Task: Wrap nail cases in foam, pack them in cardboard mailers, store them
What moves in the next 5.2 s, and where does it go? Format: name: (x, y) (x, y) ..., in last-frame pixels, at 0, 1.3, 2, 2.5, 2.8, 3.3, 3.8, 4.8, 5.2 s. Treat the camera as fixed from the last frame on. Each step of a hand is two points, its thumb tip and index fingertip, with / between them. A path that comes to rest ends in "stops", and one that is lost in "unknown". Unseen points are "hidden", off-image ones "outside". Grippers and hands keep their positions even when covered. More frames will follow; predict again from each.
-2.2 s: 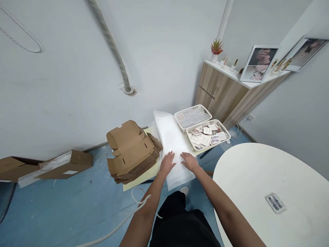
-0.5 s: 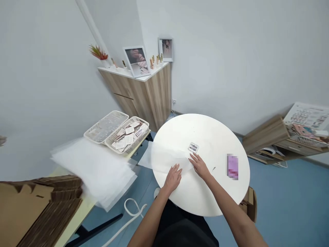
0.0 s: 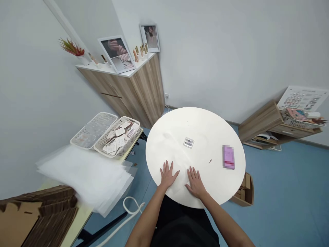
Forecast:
white foam sheet: (178, 161) (174, 153) (172, 152) (171, 151) (172, 152) (173, 152) (171, 150) (171, 153) (172, 155)
clear nail case: (189, 143) (178, 148) (172, 159) (171, 165) (172, 165) hidden hidden hidden hidden
left hand: (178, 171)/(172, 162) (169, 174)/(170, 165) (166, 171)/(169, 172) (164, 166)/(167, 164) (165, 170)/(169, 165) (167, 170)/(172, 162) (167, 161)/(169, 159) (171, 169)/(173, 158) (172, 170)/(174, 163)
right hand: (187, 184)/(187, 170) (182, 153)/(180, 143) (177, 174)/(176, 166) (181, 165)/(181, 168) (181, 163)/(182, 165) (175, 170)/(171, 163) (176, 160)/(174, 158) (175, 169)/(172, 159) (176, 171)/(174, 163)

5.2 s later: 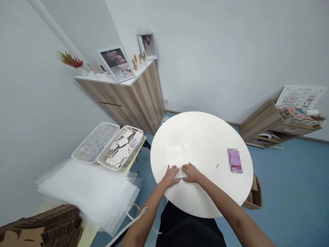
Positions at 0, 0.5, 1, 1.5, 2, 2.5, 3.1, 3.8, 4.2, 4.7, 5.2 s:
white foam sheet: (178, 162) (177, 157) (175, 158) (185, 162) (186, 164) (190, 161) (191, 161) (188, 157) (187, 155) (189, 151) (191, 155)
left hand: (180, 178)/(181, 170) (175, 162)/(173, 164) (175, 171)/(176, 161) (185, 175)/(187, 163) (178, 174)/(175, 166) (187, 169)/(187, 170) (188, 176)/(194, 169) (184, 156)/(186, 152) (185, 167)/(188, 158) (186, 161)/(189, 151) (151, 188)/(153, 180)
right hand: (184, 179)/(181, 171) (180, 161)/(180, 159) (183, 160)/(186, 155) (195, 165)/(195, 164) (186, 178)/(188, 166) (191, 176)/(188, 166) (196, 178)/(190, 167) (187, 155)/(186, 153) (191, 159)/(189, 153) (194, 162)/(189, 154) (177, 165)/(173, 161)

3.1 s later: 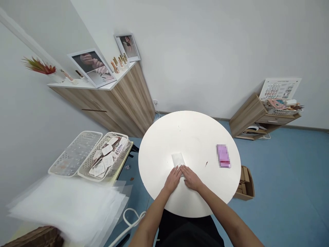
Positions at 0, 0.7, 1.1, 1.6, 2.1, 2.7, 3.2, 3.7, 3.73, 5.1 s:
white foam sheet: (179, 162) (177, 159) (176, 158) (177, 152) (179, 149) stops
brown cardboard mailer: outside outside outside outside outside outside outside outside outside (179, 168)
left hand: (178, 178)/(184, 170) (172, 158)/(175, 153) (174, 169)/(176, 159) (175, 163)/(178, 152) (137, 197)/(139, 188) outside outside outside outside (169, 197)/(174, 196)
right hand: (186, 179)/(179, 168) (176, 156)/(175, 154) (179, 160)/(177, 154) (183, 162)/(178, 155) (165, 168)/(161, 165) outside outside outside outside (192, 191)/(183, 189)

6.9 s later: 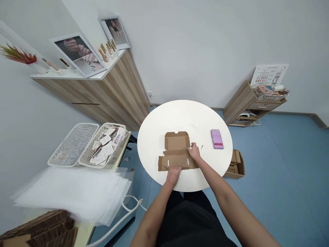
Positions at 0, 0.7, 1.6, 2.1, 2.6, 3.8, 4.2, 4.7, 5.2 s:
left hand: (178, 170)/(181, 170) (180, 168)/(182, 170) (182, 166)/(178, 151) (182, 166)/(178, 152) (183, 168)/(178, 152) (181, 169)/(178, 153) (179, 170)/(176, 154) (160, 172)/(157, 160) (166, 169)/(165, 157)
right hand: (189, 148)/(190, 145) (186, 148)/(186, 151) (187, 155)/(185, 151) (197, 152)/(195, 152) (187, 157)/(187, 161) (183, 174)/(176, 155) stops

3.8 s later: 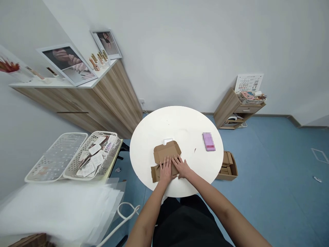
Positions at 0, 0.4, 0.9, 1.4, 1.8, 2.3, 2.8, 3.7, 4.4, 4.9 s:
white foam sheet: (168, 141) (168, 141) (168, 141) (168, 141) (168, 141) (168, 141) (168, 141) (168, 146) (172, 163) (185, 158)
brown cardboard mailer: (167, 160) (168, 160) (168, 161) (169, 161) (169, 160) (168, 161) (154, 161) (148, 156) (168, 153) (181, 151)
left hand: (176, 174)/(172, 158) (174, 175)/(170, 159) (154, 179)/(151, 167) (160, 175)/(159, 163) (164, 170)/(163, 169) (160, 172)/(161, 169) (161, 173)/(152, 162) (156, 167)/(144, 158) (173, 170)/(164, 155) (182, 167)/(177, 150)
right hand: (178, 180)/(170, 160) (177, 178)/(171, 158) (178, 179)/(171, 158) (178, 178)/(171, 158) (177, 178)/(171, 158) (177, 179)/(170, 159) (166, 175)/(157, 158) (166, 145)/(169, 141) (172, 161)/(172, 157) (192, 151)/(192, 148)

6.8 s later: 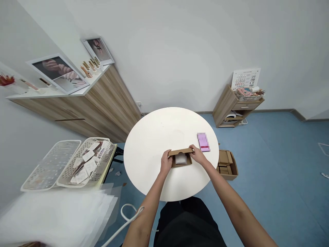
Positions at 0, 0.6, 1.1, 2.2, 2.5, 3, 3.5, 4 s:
brown cardboard mailer: (180, 156) (181, 163) (179, 161) (176, 156) (176, 157) (176, 157) (174, 159) (190, 157)
left hand: (170, 157)/(171, 149) (173, 176)/(172, 166) (171, 169)/(170, 163) (165, 153)/(166, 154) (165, 154)/(166, 155) (165, 158)/(167, 154) (165, 166)/(167, 156) (181, 161)/(179, 158)
right hand: (192, 154)/(188, 148) (194, 173)/(191, 161) (190, 166)/(189, 157) (184, 152)/(183, 155) (185, 153)/(183, 152) (186, 156)/(183, 150) (185, 163)/(182, 152) (205, 165)/(199, 158)

